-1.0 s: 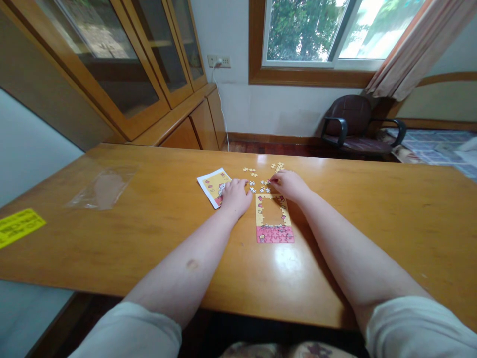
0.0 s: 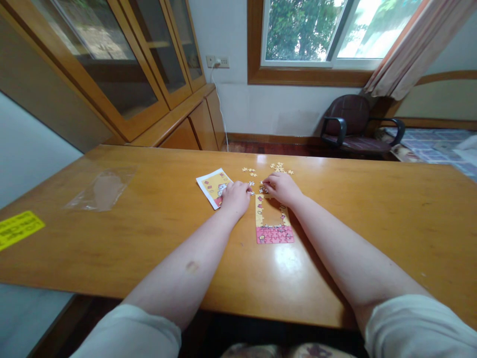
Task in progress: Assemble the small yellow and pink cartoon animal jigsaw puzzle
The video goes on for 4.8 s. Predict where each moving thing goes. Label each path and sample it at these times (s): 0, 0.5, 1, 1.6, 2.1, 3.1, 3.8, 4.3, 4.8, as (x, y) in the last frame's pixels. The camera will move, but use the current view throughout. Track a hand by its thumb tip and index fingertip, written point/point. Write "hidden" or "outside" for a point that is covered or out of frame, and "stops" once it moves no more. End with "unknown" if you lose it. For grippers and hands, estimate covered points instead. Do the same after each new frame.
white and yellow puzzle piece: (252, 184) (252, 184) (259, 185) (256, 188) (264, 184) (277, 228) (274, 230) (273, 223) (273, 222)
left hand: (249, 192)/(251, 192) (249, 192)/(250, 191) (247, 190)/(249, 190) (249, 192)/(250, 190) (252, 192)/(254, 190) (254, 193)/(255, 189) (258, 199)/(258, 200) (259, 202)/(257, 204) (260, 202)/(257, 205)
right hand: (264, 184)/(263, 186) (256, 192)/(252, 186) (258, 185)/(256, 181) (254, 188)/(256, 187) (262, 181)/(258, 178) (279, 230)/(274, 229) (279, 243)/(280, 245) (272, 242)/(276, 236) (270, 242)/(274, 233)

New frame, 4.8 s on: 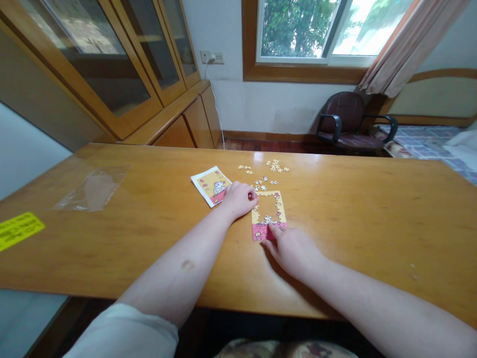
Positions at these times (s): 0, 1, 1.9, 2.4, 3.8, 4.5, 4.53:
white and yellow puzzle piece: (274, 182) (274, 182) (274, 182) (275, 182) (280, 186) (266, 216) (265, 216)
right hand: (266, 238)/(270, 230) (269, 232)/(269, 225) (272, 228)/(271, 227) (280, 184)/(280, 183) (282, 187)/(284, 188) (269, 219)/(270, 218) (269, 219)/(270, 218)

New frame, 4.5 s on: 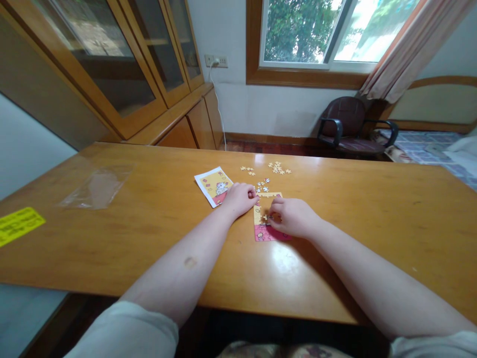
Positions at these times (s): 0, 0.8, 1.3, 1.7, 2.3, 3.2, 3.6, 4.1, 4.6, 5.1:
white puzzle piece with black lines: (265, 189) (265, 189) (265, 189) (265, 189) (265, 189) (265, 189) (265, 189) (265, 189) (285, 192) (291, 200)
left hand: (257, 199)/(254, 200) (256, 199)/(254, 200) (256, 199)/(254, 200) (256, 199)/(253, 200) (257, 199)/(253, 200) (248, 192)/(251, 190) (247, 192)/(252, 191) (255, 197)/(256, 195) (253, 192)/(253, 193) (252, 191)/(253, 193)
right hand: (271, 220)/(271, 220) (268, 222)/(268, 221) (273, 229)/(264, 226) (274, 226)/(265, 225) (275, 226)/(266, 226) (275, 217)/(269, 216) (275, 209)/(273, 198) (275, 195)/(272, 186) (287, 189)/(286, 189) (293, 201)/(293, 199)

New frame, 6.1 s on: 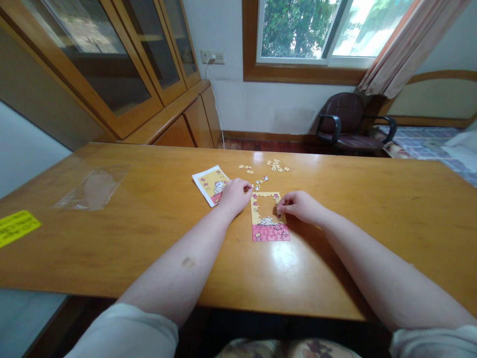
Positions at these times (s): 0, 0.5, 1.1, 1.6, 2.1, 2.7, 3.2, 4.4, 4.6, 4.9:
yellow patterned puzzle piece: (259, 181) (259, 181) (259, 181) (259, 181) (259, 181) (259, 181) (259, 181) (270, 182) (278, 218) (279, 227)
right hand: (279, 211)/(278, 213) (275, 213)/(273, 214) (274, 214)/(273, 215) (278, 212)/(276, 212) (278, 218)/(274, 216) (276, 214)/(274, 216) (277, 195)/(274, 195) (271, 183)/(272, 186) (281, 215)/(280, 215) (283, 233)/(283, 234)

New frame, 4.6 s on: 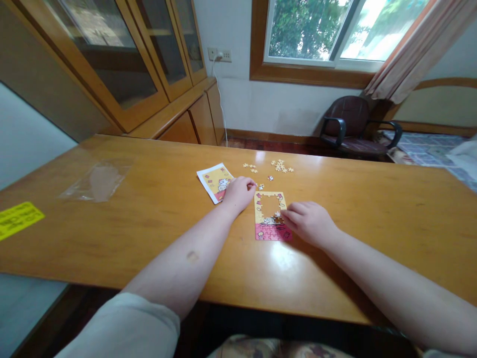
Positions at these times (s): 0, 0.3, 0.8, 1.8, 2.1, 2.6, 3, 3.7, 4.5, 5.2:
yellow patterned puzzle piece: (282, 218) (282, 226) (281, 227) (278, 221) (278, 222) (275, 221) (275, 220) (275, 221) (275, 221) hidden
right hand: (284, 215)/(283, 215) (286, 233)/(285, 234) (281, 245)/(285, 240) (279, 240)/(281, 226) (278, 240)/(280, 225) (276, 240)/(278, 222) (276, 240)/(278, 221) (278, 233)/(279, 219) (290, 210)/(287, 212) (289, 209)/(287, 217)

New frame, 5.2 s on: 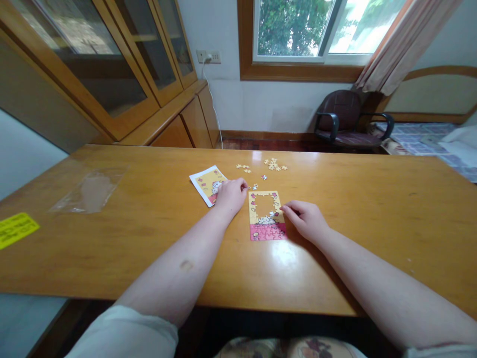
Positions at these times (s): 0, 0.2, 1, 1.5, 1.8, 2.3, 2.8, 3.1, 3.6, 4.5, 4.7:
white cartoon puzzle piece: (247, 187) (257, 189) (268, 213) stops
left hand: (245, 189)/(247, 188) (254, 192)/(256, 190) (263, 215)/(268, 215) (265, 214)/(265, 215) (264, 214)/(265, 214) (262, 209)/(264, 211) (260, 211)/(263, 212) (262, 209)/(262, 210) (247, 190)/(251, 188) (244, 189)/(246, 187) (248, 188)/(251, 185)
right hand: (283, 208)/(282, 215) (281, 211)/(280, 217) (273, 231)/(278, 231) (271, 231)/(270, 222) stops

